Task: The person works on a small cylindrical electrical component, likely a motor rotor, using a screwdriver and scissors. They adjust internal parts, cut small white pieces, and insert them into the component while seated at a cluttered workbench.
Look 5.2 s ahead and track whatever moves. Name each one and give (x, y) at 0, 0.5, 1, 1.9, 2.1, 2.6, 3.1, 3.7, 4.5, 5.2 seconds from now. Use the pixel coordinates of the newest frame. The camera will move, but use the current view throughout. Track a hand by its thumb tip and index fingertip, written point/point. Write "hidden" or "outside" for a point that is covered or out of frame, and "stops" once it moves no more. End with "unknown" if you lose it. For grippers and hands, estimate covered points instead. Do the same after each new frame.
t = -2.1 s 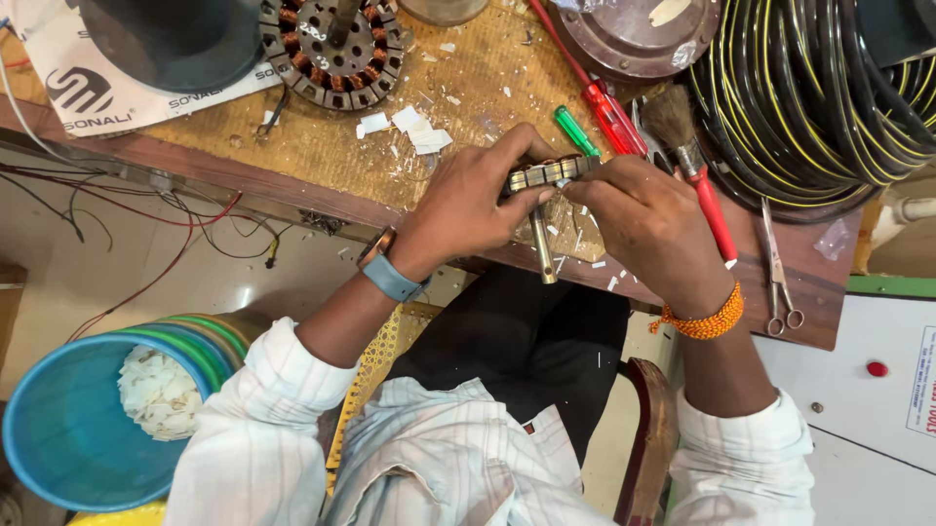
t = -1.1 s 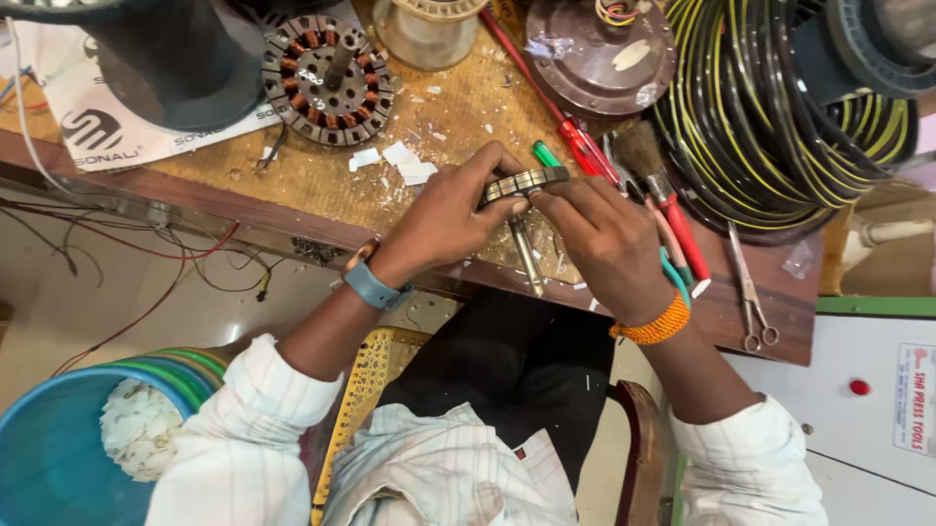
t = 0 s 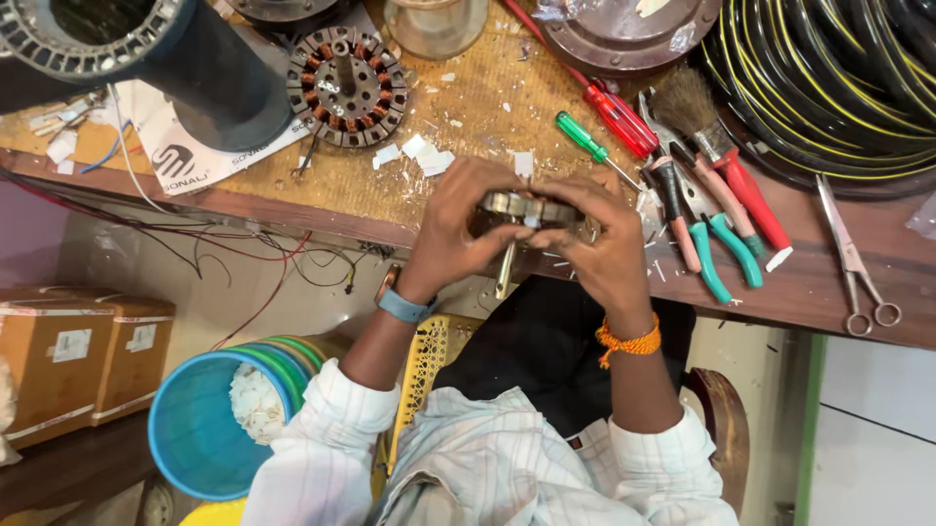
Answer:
copper-wound motor stator with shaft: (526, 210) (534, 212) (534, 212) (537, 220) (535, 219) (534, 226) (532, 231) (532, 224) (527, 236) (538, 200)
left hand: (532, 229)/(515, 181) (542, 230)/(519, 187) (532, 226)/(518, 196) (547, 240)/(530, 197) (542, 237)/(524, 198) (531, 245)/(527, 203) (526, 247)/(522, 209) (529, 242)/(525, 206) (531, 275)/(521, 234) (545, 220)/(537, 173)
right hand: (525, 242)/(542, 184) (532, 235)/(558, 187) (530, 236)/(555, 184) (539, 237)/(550, 199) (536, 234)/(549, 196) (553, 245)/(558, 190) (543, 244)/(552, 196) (536, 240)/(555, 192) (548, 258)/(559, 229) (556, 212)/(587, 186)

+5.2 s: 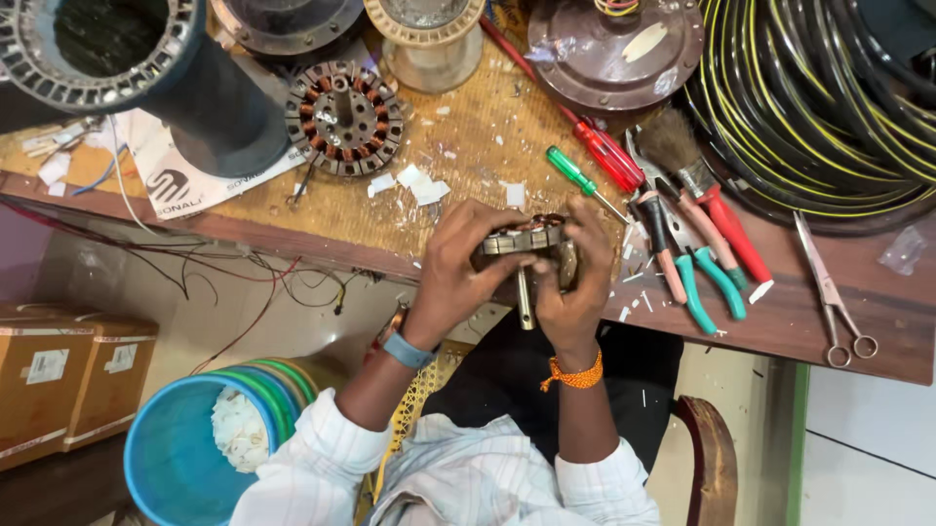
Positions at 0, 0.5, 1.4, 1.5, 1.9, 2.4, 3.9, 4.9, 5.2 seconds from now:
copper-wound motor stator with shaft: (524, 238) (520, 230) (526, 246) (529, 236) (535, 230) (534, 229) (540, 245) (561, 252) (558, 252)
green-handled screwdriver: (584, 181) (584, 181) (579, 167) (592, 165) (669, 268) (633, 258) (595, 307) (654, 301) (644, 301)
left hand: (530, 256)/(522, 212) (523, 251)/(519, 206) (537, 269)/(522, 211) (536, 260)/(526, 213) (531, 247)/(530, 209) (535, 249)/(533, 212) (538, 269)/(543, 230) (539, 284)/(558, 243) (564, 289)/(560, 238)
right hand: (541, 249)/(571, 226) (571, 254)/(549, 235) (590, 186)/(583, 136) (600, 176)/(591, 127) (657, 277)/(697, 242) (620, 266)/(659, 225) (564, 295)/(587, 298) (629, 296)/(661, 289) (616, 296)/(644, 284)

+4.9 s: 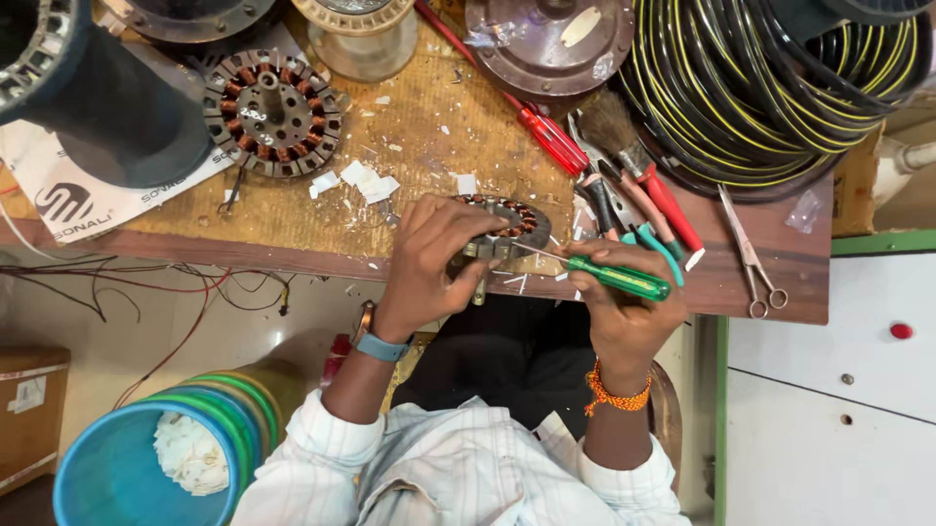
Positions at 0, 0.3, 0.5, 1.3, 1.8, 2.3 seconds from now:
green-handled screwdriver: (595, 270) (586, 271) (587, 272) (613, 271) (580, 273) (558, 285)
left hand: (483, 265)/(499, 220) (508, 267)/(501, 215) stops
right hand: (572, 268)/(601, 259) (559, 269)/(585, 255) (560, 269)/(586, 257) (584, 269)/(609, 255) (550, 269)/(569, 255) (531, 272)/(543, 252)

